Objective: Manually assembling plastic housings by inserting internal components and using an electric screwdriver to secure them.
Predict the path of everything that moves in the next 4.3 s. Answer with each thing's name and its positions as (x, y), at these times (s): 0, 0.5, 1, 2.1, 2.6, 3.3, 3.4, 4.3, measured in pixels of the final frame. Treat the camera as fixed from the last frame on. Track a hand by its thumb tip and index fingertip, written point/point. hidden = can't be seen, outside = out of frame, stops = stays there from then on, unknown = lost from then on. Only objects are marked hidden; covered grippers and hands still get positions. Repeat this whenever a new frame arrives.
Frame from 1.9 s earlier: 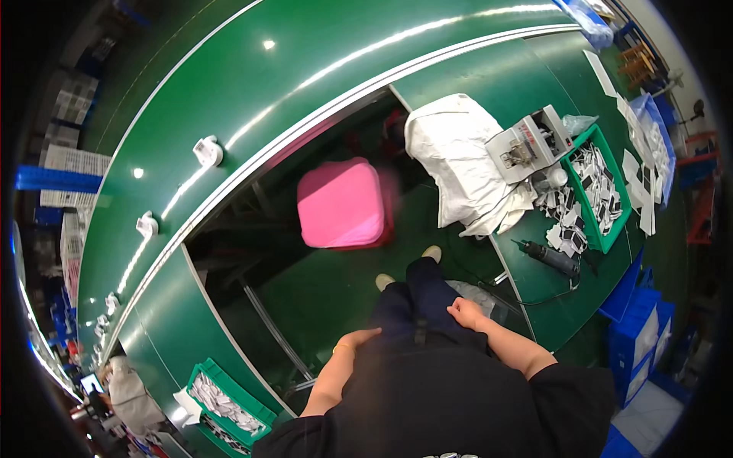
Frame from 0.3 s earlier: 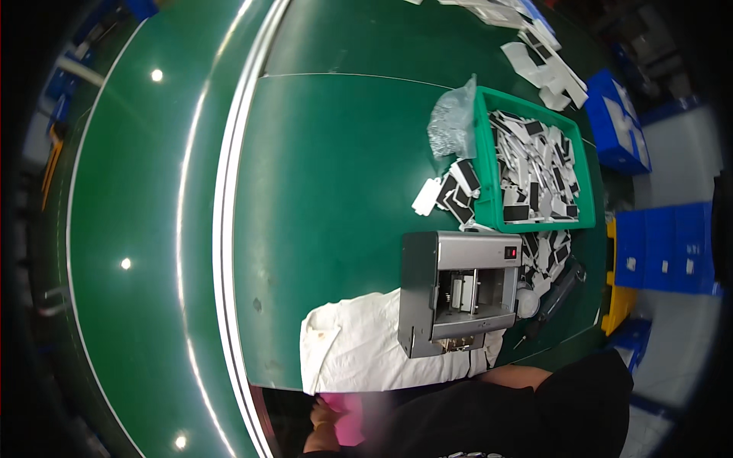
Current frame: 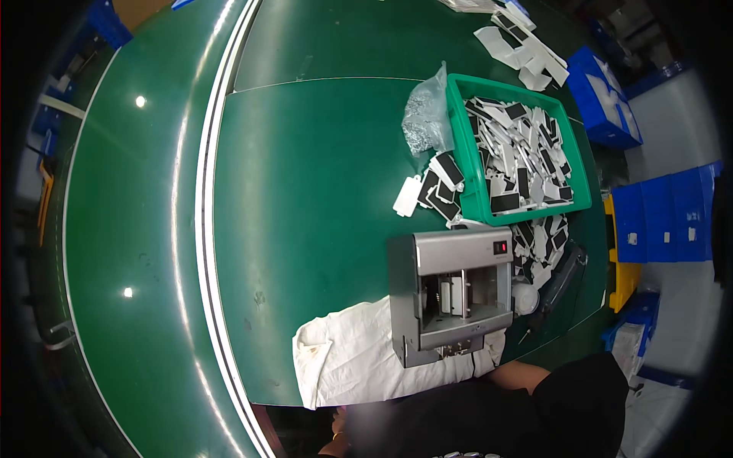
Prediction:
pink plastic stool: (358, 430) (352, 444) outside hidden hidden hidden hidden hidden
white toilet-shaped plastic housing: outside outside outside outside (457, 396) (447, 403) (442, 404) (437, 388)
left hand: (356, 418)/(334, 408) (329, 403)/(329, 396) (332, 440)/(316, 423) (385, 444)/(378, 432) (440, 405)/(425, 371) (444, 421)/(440, 396) (440, 421)/(439, 384) (440, 394)/(421, 371)
right hand: (477, 320)/(483, 312) (487, 292)/(488, 283) (490, 268)/(493, 263) (423, 432)/(438, 408) (474, 395)/(479, 361) (463, 385)/(453, 370) (455, 388)/(444, 369) (510, 363)/(519, 348)

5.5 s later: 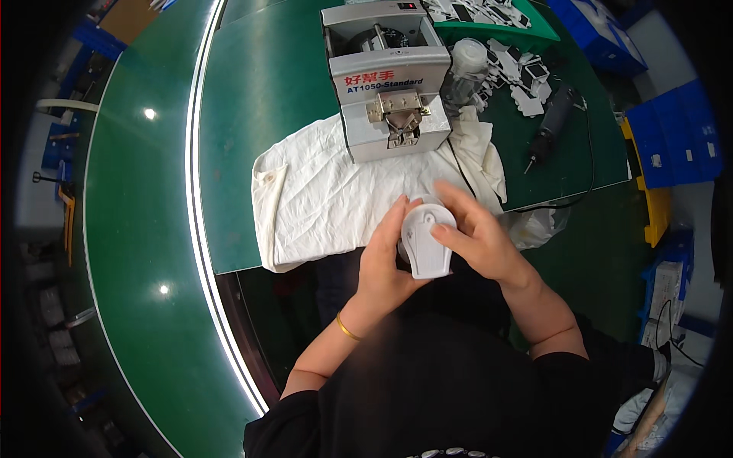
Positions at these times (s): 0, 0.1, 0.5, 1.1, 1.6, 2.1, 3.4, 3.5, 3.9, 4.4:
white toilet-shaped plastic housing: (428, 239) (435, 245) (432, 244) (419, 225) (419, 225) (416, 227) (417, 230) (413, 231) (416, 227) (423, 226)
white battery cover: (428, 245) (435, 252) (431, 259) (420, 230) (421, 229) (418, 235) (417, 235) (414, 236) (418, 234) (425, 234)
dark electric screwdriver: (551, 124) (551, 124) (551, 124) (551, 124) (551, 124) (551, 124) (551, 126) (548, 124) (589, 128) (481, 7)
small white rag: (473, 137) (473, 137) (473, 137) (467, 130) (498, 206) (452, 218) (501, 135) stops
left hand: (445, 268)/(395, 197) (450, 281)/(409, 203) (427, 254)/(406, 198) (433, 257)/(394, 192) (429, 252)/(386, 182) (431, 253)/(389, 189) (424, 254)/(407, 203) (421, 256)/(408, 208) (421, 257)/(432, 216) (424, 259)/(438, 213)
right hand: (436, 231)/(437, 183) (440, 237)/(431, 202) (437, 246)/(434, 206) (465, 143)/(463, 128) (490, 194)/(484, 174) (426, 234)/(420, 224) (548, 106)/(573, 110) (543, 104)/(561, 110) (607, 102)/(598, 95) (435, 26)/outside

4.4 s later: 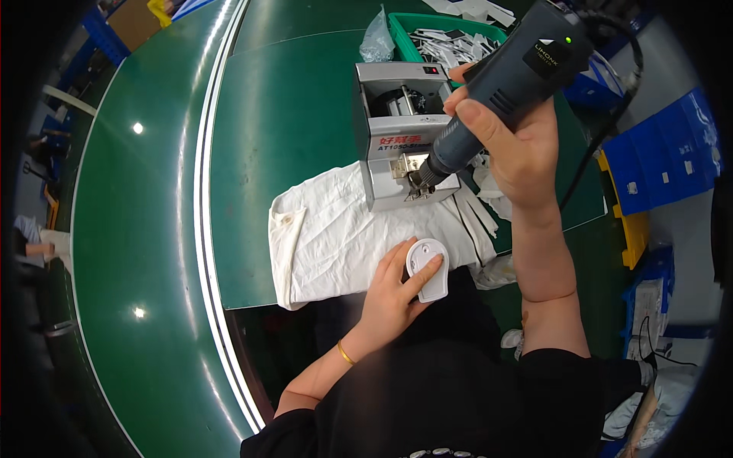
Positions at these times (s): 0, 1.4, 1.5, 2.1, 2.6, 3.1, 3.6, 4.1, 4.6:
white toilet-shaped plastic housing: (427, 268) (429, 268) (429, 269) (431, 268) (430, 265) (424, 264) (416, 272) (408, 264) (387, 263)
white battery cover: (429, 275) (431, 276) (432, 276) (434, 275) (432, 273) (426, 271) (413, 275) hidden hidden
dark electric screwdriver: (504, 92) (545, 238) (546, 240) (532, 230) (539, 209) (550, 179) stops
left hand: (426, 296)/(443, 257) (429, 297)/(439, 258) (430, 297)/(439, 257) (431, 296)/(440, 256) (432, 293)/(441, 255) (430, 293)/(435, 252) (438, 310)/(370, 226) (394, 287)/(363, 221) (389, 289)/(361, 252)
right hand: (470, 109)/(484, 59) (466, 243)/(491, 181) (461, 246)/(484, 191) (466, 230)/(488, 180) (480, 218)/(495, 160) (545, 158)/(550, 161) (544, 166)/(555, 162) (424, 309)/(424, 262) (392, 311)/(392, 267)

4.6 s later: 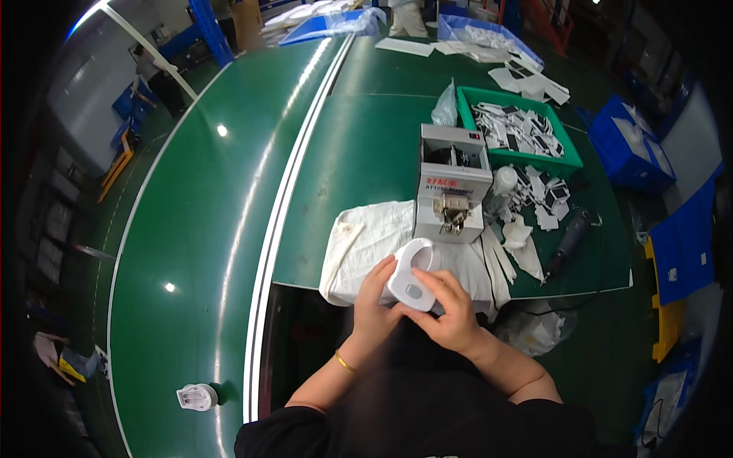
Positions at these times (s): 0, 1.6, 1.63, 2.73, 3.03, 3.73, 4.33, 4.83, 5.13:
white toilet-shaped plastic housing: (413, 275) (271, 203) (267, 205) (235, 208) stops
white toilet-shaped plastic housing: (197, 397) (197, 397) (197, 397) (197, 397) (211, 344) (479, 291) (465, 283) (454, 279) (451, 283)
white battery cover: hidden hidden hidden hidden hidden (551, 216) (546, 215) (536, 221) (519, 242)
left hand: (411, 303)/(396, 263) (258, 222)/(282, 208) (256, 221)/(274, 208) (218, 334)/(188, 301) (219, 356)/(201, 327) (454, 325)/(449, 256) (452, 320)/(435, 254) stops
right hand: (407, 312)/(415, 271) (388, 283)/(387, 271) (388, 283)/(387, 270) (386, 285)/(385, 272) (379, 290)/(380, 275) (454, 328)/(468, 274) (546, 231)/(549, 216) (541, 232)/(541, 224) (532, 260)/(535, 247)

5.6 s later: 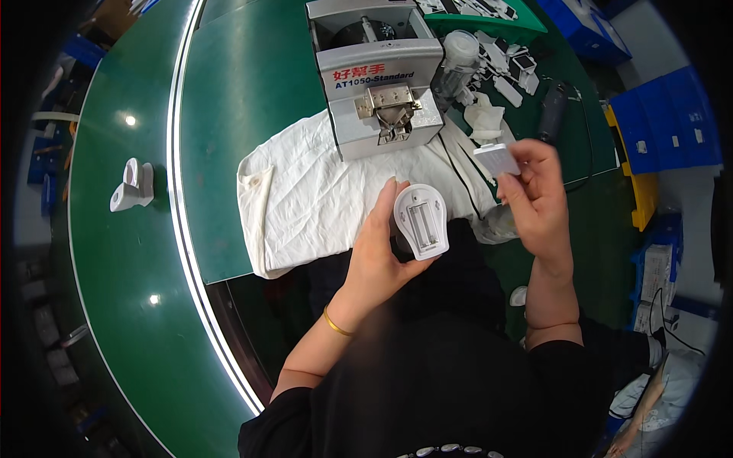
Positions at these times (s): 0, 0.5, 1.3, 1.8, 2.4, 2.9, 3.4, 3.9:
white toilet-shaped plastic housing: (421, 221) (425, 222) (430, 240) (432, 259) (441, 252) (420, 221) stops
white battery cover: (497, 161) (439, 224) (434, 250) (444, 288) (460, 267) (428, 230) (416, 234) (403, 234)
dark electric screwdriver: (551, 114) (551, 114) (551, 114) (551, 114) (551, 114) (560, 125) outside outside
left hand: (431, 252)/(389, 178) (430, 255)/(393, 177) (433, 273)/(412, 203) (422, 266)/(392, 203) (432, 271)/(417, 206) (432, 253)/(412, 195) (433, 255)/(431, 212) (436, 255)/(433, 210)
right hand: (508, 173)/(511, 153) (443, 217)/(446, 200) (440, 241)/(441, 187) (436, 261)/(431, 213) (452, 219)/(450, 180) (556, 116)/(551, 108) (474, 51)/outside (385, 58)/outside

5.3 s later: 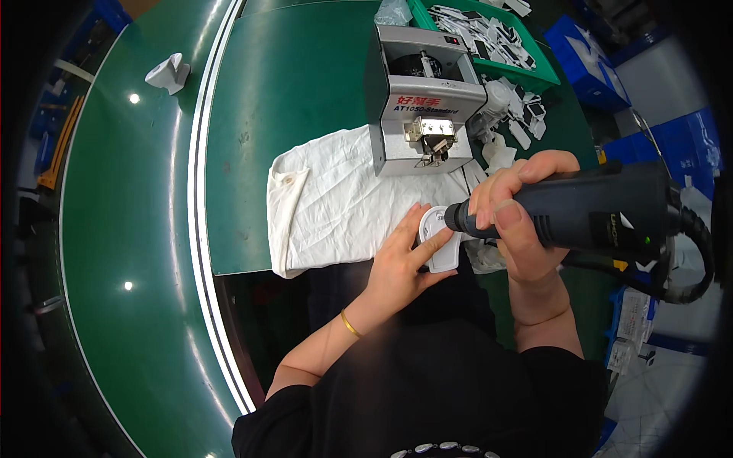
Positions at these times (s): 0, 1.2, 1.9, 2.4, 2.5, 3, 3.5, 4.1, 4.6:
white toilet-shaped plastic housing: hidden (434, 228) (315, 264) (105, 207) stops
dark electric screwdriver: (567, 212) (584, 158) (540, 166) (566, 182) stops
right hand: (495, 206)/(523, 161) (576, 136)/(581, 130) (543, 150)/(547, 147) (582, 153)/(581, 132) (603, 156)/(597, 127) unknown

